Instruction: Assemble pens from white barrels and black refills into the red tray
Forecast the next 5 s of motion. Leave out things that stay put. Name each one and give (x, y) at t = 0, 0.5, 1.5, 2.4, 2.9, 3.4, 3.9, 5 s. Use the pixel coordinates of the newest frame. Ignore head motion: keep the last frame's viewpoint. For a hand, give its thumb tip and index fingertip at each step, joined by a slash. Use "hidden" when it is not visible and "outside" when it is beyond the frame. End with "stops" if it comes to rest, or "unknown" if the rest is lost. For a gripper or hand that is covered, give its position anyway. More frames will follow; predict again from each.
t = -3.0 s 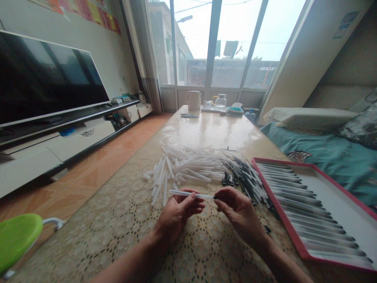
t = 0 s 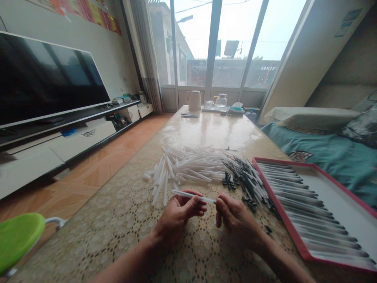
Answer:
white pen barrel: (194, 197) (197, 199) (212, 191) (207, 200) (209, 205) (211, 204) (297, 190) hidden
translucent pen cap: hidden hidden (187, 187) (194, 197) hidden hidden hidden hidden
left hand: (200, 198)/(201, 197) (203, 202)/(199, 197) (187, 187)/(184, 187) (199, 197)/(195, 196) (201, 201)/(201, 202) (204, 202)/(204, 199) (195, 191)/(192, 185) (195, 193)/(193, 192)
right hand: (216, 199)/(219, 216) (212, 207)/(209, 210) (228, 198)/(225, 199) (217, 206)/(218, 210) (215, 209)/(220, 220) (217, 208)/(220, 220) (299, 191)/(296, 189) (215, 183)/(210, 181)

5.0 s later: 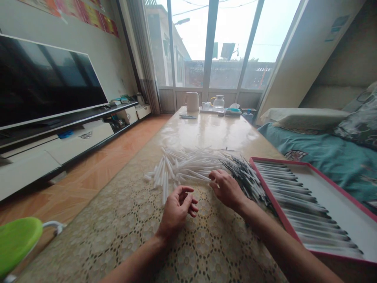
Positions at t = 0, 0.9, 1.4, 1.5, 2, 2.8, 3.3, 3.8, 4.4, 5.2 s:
white pen barrel: (200, 176) (190, 192) (186, 190) (183, 189) (178, 187) (187, 187) (189, 192) (191, 194) stops
black pen refill: hidden hidden (246, 177) (238, 179) (212, 188) (210, 184) hidden hidden hidden hidden
small black pen plug: hidden (227, 196) (227, 196) (227, 196) (227, 196) (227, 196) (226, 194) (214, 198) (213, 198) hidden
left hand: (195, 193)/(193, 192) (192, 190)/(195, 192) (188, 188)/(189, 190) (187, 188)/(187, 190) (183, 186)/(182, 187) (187, 189)/(189, 187) (195, 192)/(196, 192) (198, 194)/(199, 194) (198, 195)/(199, 194) (199, 196)/(201, 196)
right hand: (214, 183)/(209, 181) (243, 186)/(246, 188) (246, 186)/(248, 190) (244, 185)/(243, 183) (228, 191)/(222, 191) (233, 183)/(230, 188) (226, 195)/(227, 197) (214, 201)/(216, 200) (212, 201)/(216, 201) (214, 196)/(215, 211)

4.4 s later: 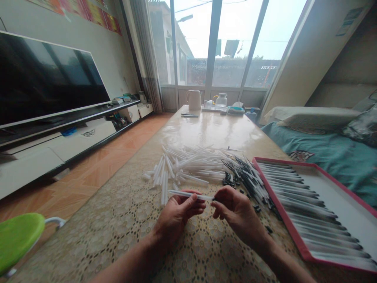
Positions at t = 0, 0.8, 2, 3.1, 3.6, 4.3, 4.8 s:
white pen barrel: (191, 195) (192, 196) (192, 195) (208, 185) (210, 185) (206, 194) (206, 200)
left hand: (198, 196)/(199, 195) (199, 197)/(201, 197) (198, 197)/(200, 196) (171, 192)/(183, 183) (187, 189)/(186, 182) (191, 190)/(186, 189) (199, 198)/(200, 198)
right hand: (212, 203)/(216, 203) (215, 197)/(216, 213) (214, 199)/(215, 213) (219, 196)/(215, 195) (222, 196)/(218, 196) (223, 202)/(221, 205) (215, 208)/(218, 212)

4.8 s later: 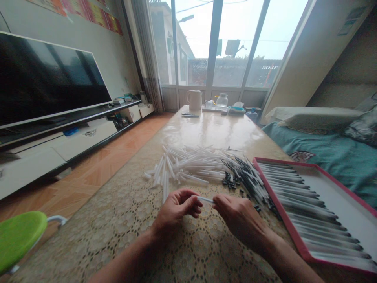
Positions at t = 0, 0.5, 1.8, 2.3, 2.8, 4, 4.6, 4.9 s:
white pen barrel: (194, 178) (194, 178) (194, 178) (194, 178) (194, 178) (194, 178) (195, 180) (192, 193)
left hand: (199, 197)/(200, 198) (199, 197)/(198, 202) (198, 194)/(197, 209) (199, 197)/(196, 211) (202, 200)/(200, 211) (199, 196)/(198, 197) (198, 197)/(196, 197) (196, 192)/(198, 191)
right hand: (215, 207)/(218, 211) (215, 206)/(218, 213) (213, 207)/(216, 211) (212, 209)/(216, 216) (213, 211)/(216, 223) (281, 199)/(278, 197) (211, 185)/(208, 187) (211, 197)/(209, 199)

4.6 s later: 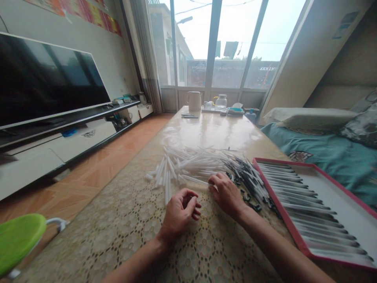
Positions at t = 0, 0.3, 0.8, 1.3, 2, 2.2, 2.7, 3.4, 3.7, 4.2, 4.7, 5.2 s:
white pen barrel: (197, 181) (195, 193) (190, 192) (189, 191) (197, 196) (204, 203) (189, 188) (196, 194) stops
black pen refill: hidden hidden (245, 181) (235, 176) (215, 204) hidden hidden hidden hidden hidden hidden hidden
small black pen plug: (235, 199) (235, 199) (235, 199) (235, 199) (235, 198) (235, 197) (235, 197) (219, 200) (218, 199) (219, 200) (219, 200) hidden
left hand: (200, 197)/(198, 197) (198, 193)/(200, 191) (192, 189)/(193, 192) (193, 190)/(191, 191) (200, 196)/(199, 195) (207, 205)/(210, 205) (189, 190)/(190, 188) (200, 195)/(201, 194) (201, 196)/(202, 195) stops
right hand: (212, 185)/(210, 187) (213, 197)/(211, 199) (250, 190)/(253, 191) (241, 191)/(241, 195) (221, 206)/(222, 204) (228, 200)/(225, 203) (237, 199)/(235, 198) (219, 202)/(220, 202) (218, 203)/(219, 202) (222, 198)/(219, 211) (219, 202)/(218, 205) (221, 201)/(220, 213)

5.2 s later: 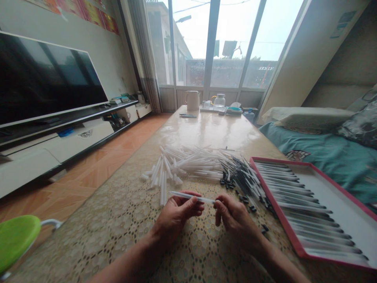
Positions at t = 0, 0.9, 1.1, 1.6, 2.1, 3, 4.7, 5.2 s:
white pen barrel: (192, 197) (192, 197) (193, 197) (209, 190) (214, 188) (210, 202) (298, 192) hidden
translucent pen cap: hidden hidden hidden hidden (179, 189) (192, 196) hidden hidden
left hand: (198, 198)/(200, 197) (197, 198)/(199, 197) (198, 199)/(200, 198) (182, 192)/(187, 181) (179, 196)/(187, 194) (195, 192)/(192, 197) (201, 201)/(200, 198) (201, 200)/(200, 199)
right hand: (216, 202)/(216, 213) (215, 202)/(214, 211) (216, 204)/(216, 214) (219, 202)/(216, 203) (224, 201)/(222, 202) (224, 209)/(219, 209) (304, 190)/(303, 194) (297, 210)/(296, 208)

